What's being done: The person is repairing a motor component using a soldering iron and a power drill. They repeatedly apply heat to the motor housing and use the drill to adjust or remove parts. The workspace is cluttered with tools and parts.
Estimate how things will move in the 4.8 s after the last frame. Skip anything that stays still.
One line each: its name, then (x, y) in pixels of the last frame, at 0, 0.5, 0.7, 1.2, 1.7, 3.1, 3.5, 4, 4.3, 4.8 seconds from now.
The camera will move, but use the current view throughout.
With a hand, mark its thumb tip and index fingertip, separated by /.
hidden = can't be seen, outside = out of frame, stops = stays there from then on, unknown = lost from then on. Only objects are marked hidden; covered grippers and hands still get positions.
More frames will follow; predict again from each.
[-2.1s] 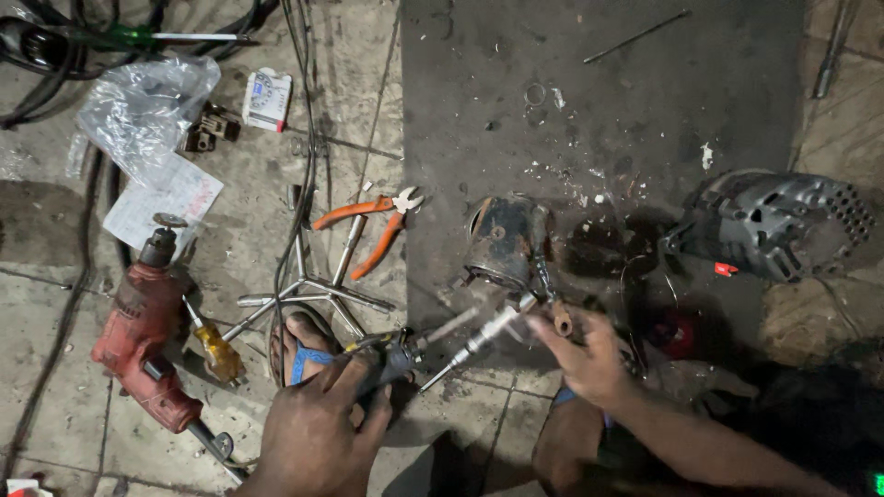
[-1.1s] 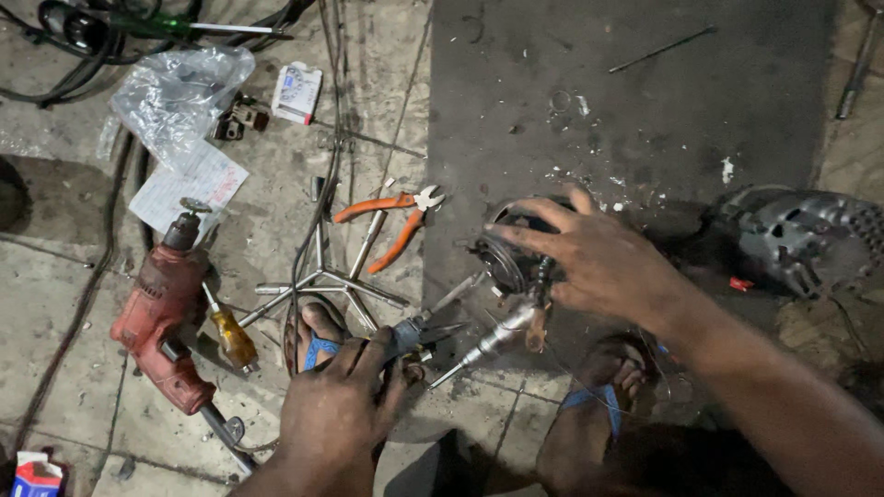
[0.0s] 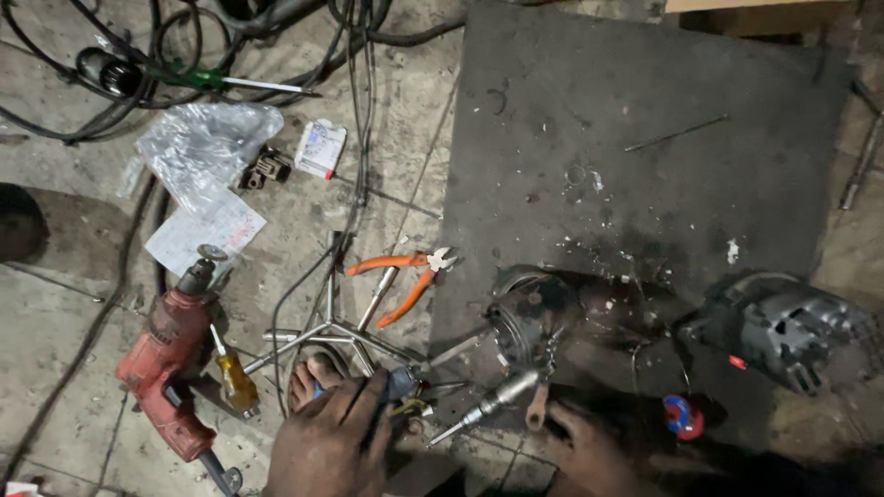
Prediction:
blue-grey soldering iron: (402, 381) (412, 378) (417, 374) (422, 377) (414, 391) (411, 381) (415, 380) (410, 380) (412, 382) (417, 378)
left hand: (386, 416)/(377, 375) (396, 410)/(388, 371) (407, 411)/(398, 368) (409, 421)/(399, 370) (400, 425)/(393, 379) (403, 418)/(390, 375) (405, 416)/(395, 372) (402, 419)/(389, 376) (403, 420)/(392, 377) (407, 418)/(396, 370)
right hand: (532, 430)/(536, 391) (539, 414)/(544, 372) (536, 417)/(537, 375) (518, 416)/(516, 378) (641, 381)/(638, 358) (597, 315)/(591, 294) (595, 320)/(588, 271) (614, 318)/(616, 294) (603, 317)/(592, 302) (594, 293)/(574, 287)

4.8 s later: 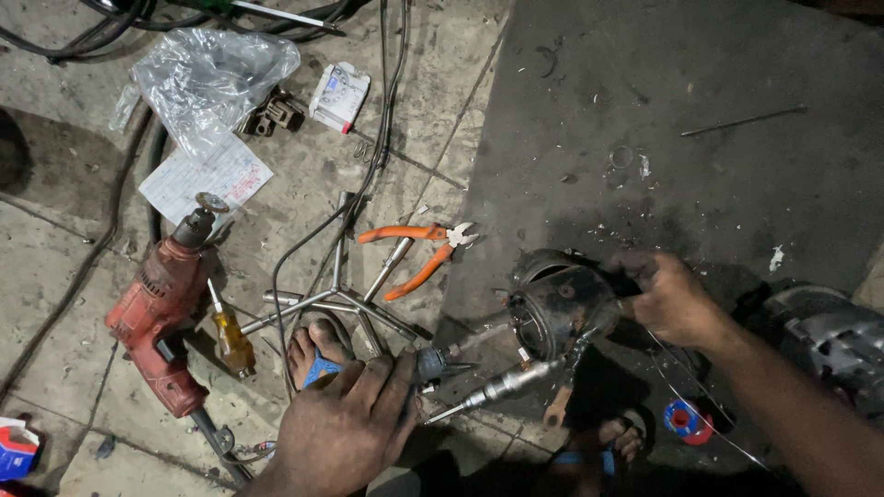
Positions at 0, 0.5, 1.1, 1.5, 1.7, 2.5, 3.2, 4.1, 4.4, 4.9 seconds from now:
blue-grey soldering iron: (428, 363) (431, 362) (435, 354) (436, 355) (435, 356) (437, 356) (436, 355) (405, 352) (349, 329) (365, 231)
strand of solder wire: (668, 373) (657, 366) (658, 357) (662, 358) (661, 358) (659, 357) (653, 351) (671, 351) (675, 383) (684, 449)
left hand: (414, 403)/(406, 353) (414, 403)/(406, 352) (402, 386)/(415, 345) (407, 387)/(415, 347) (406, 387)/(415, 348) (408, 386)/(417, 348) (404, 386)/(411, 347) (381, 384)/(378, 341) (342, 353)/(335, 312) (363, 267)/(345, 228)
right hand: (623, 291)/(599, 280) (604, 303)/(597, 274) (587, 300)/(589, 276) (577, 302)/(587, 285) (582, 303)/(588, 279) (577, 305)/(583, 278) (594, 299)/(594, 282) (613, 286)/(613, 271) (596, 352)/(573, 263) (599, 334)/(525, 307)

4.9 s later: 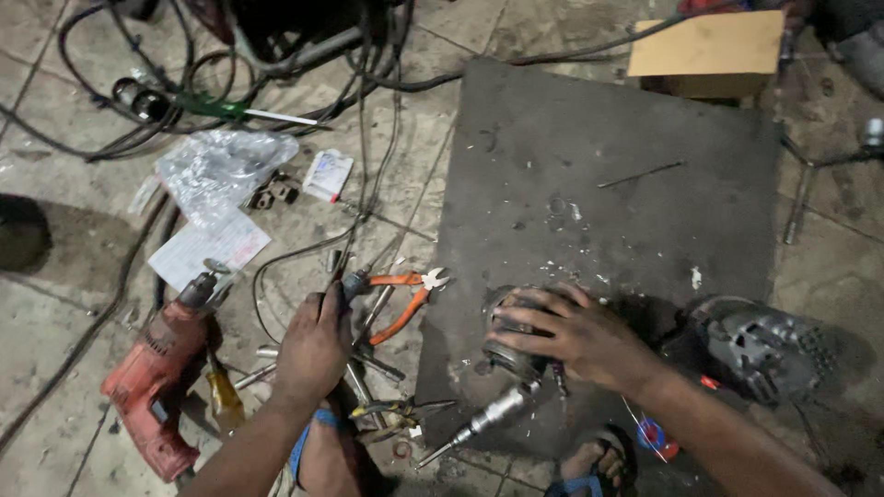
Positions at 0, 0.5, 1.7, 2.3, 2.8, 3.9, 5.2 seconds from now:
yellow and black needle-nose pliers: (410, 410) (417, 408) (454, 390) (457, 384) (458, 383) stops
left hand: (351, 317)/(334, 284) (410, 429)/(406, 392) (430, 439)/(428, 385) (439, 433)/(430, 376) (434, 428)/(431, 388) (423, 426)/(421, 387) (434, 423)/(427, 368)
right hand: (563, 358)/(495, 337) (526, 377)/(494, 309) (545, 360)/(493, 311) (525, 371)/(492, 315) (524, 369)/(492, 316) (523, 368)/(494, 313) (516, 402)/(518, 326)

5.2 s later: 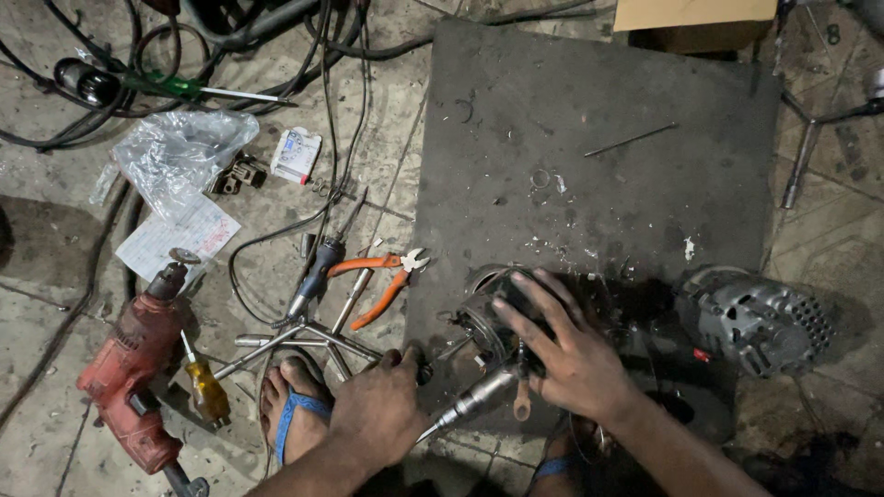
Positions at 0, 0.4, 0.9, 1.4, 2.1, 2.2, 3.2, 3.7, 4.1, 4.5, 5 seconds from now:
yellow and black needle-nose pliers: (434, 363) (429, 357) (430, 360) (435, 360) (442, 361) (442, 361) (437, 374) (437, 374) (438, 375) (438, 377) (392, 392)
left hand: (416, 406)/(409, 350) (409, 406)/(402, 355) (419, 404)/(406, 363) (436, 399)/(411, 375) (415, 422)/(410, 359) (415, 421)/(411, 360) (414, 420)/(413, 378) (418, 419)/(413, 375) (413, 422)/(417, 393) (418, 417)/(419, 384) (377, 434)/(374, 425)
right hand: (497, 382)/(498, 305) (493, 384)/(489, 302) (509, 349)/(484, 295) (494, 370)/(482, 298) (494, 366)/(481, 298) (490, 360)/(482, 295) (483, 377)/(482, 312) stops

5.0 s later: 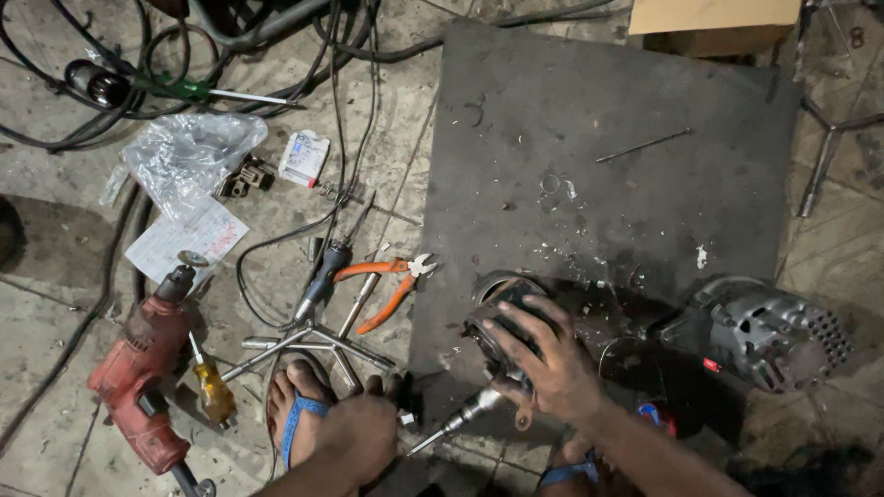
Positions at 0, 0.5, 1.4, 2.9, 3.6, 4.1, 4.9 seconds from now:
blue-grey soldering iron: (334, 258) (332, 260) (383, 388) (396, 386) (389, 386) (355, 390) (331, 369)
left hand: (382, 436)/(379, 427) (346, 300)/(315, 274) (372, 413)/(368, 373) (384, 416)/(380, 374) (381, 416)/(374, 376) (354, 415)/(339, 377) (331, 388)/(312, 360)

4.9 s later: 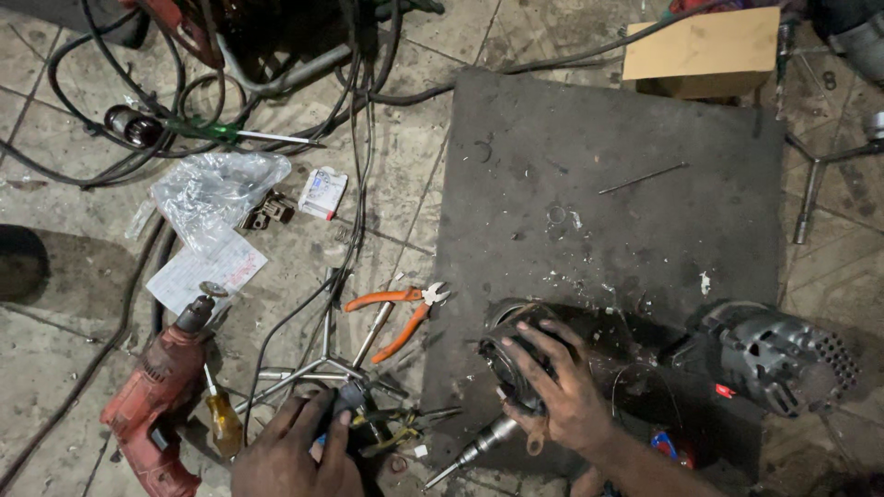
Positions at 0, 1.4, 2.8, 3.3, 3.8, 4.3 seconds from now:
blue-grey soldering iron: (348, 396) (336, 375) (352, 290) stops
black cylindrical motor housing: (526, 356) (530, 343) (528, 346) (557, 365) (549, 386) (561, 412)
yellow and black needle-nose pliers: (413, 418) (413, 418) (418, 420) (418, 406) (466, 437) (473, 453)
left hand: (347, 417)/(328, 389) (333, 396)/(320, 374) (406, 451)/(410, 400) (432, 440)/(414, 382) (450, 477)/(445, 404) (419, 455)/(439, 389)
right hand: (504, 405)/(508, 345) (663, 442)/(642, 366) (555, 433)/(491, 356) (521, 416)/(554, 332) (510, 429)/(577, 345) (551, 484)/(582, 361)

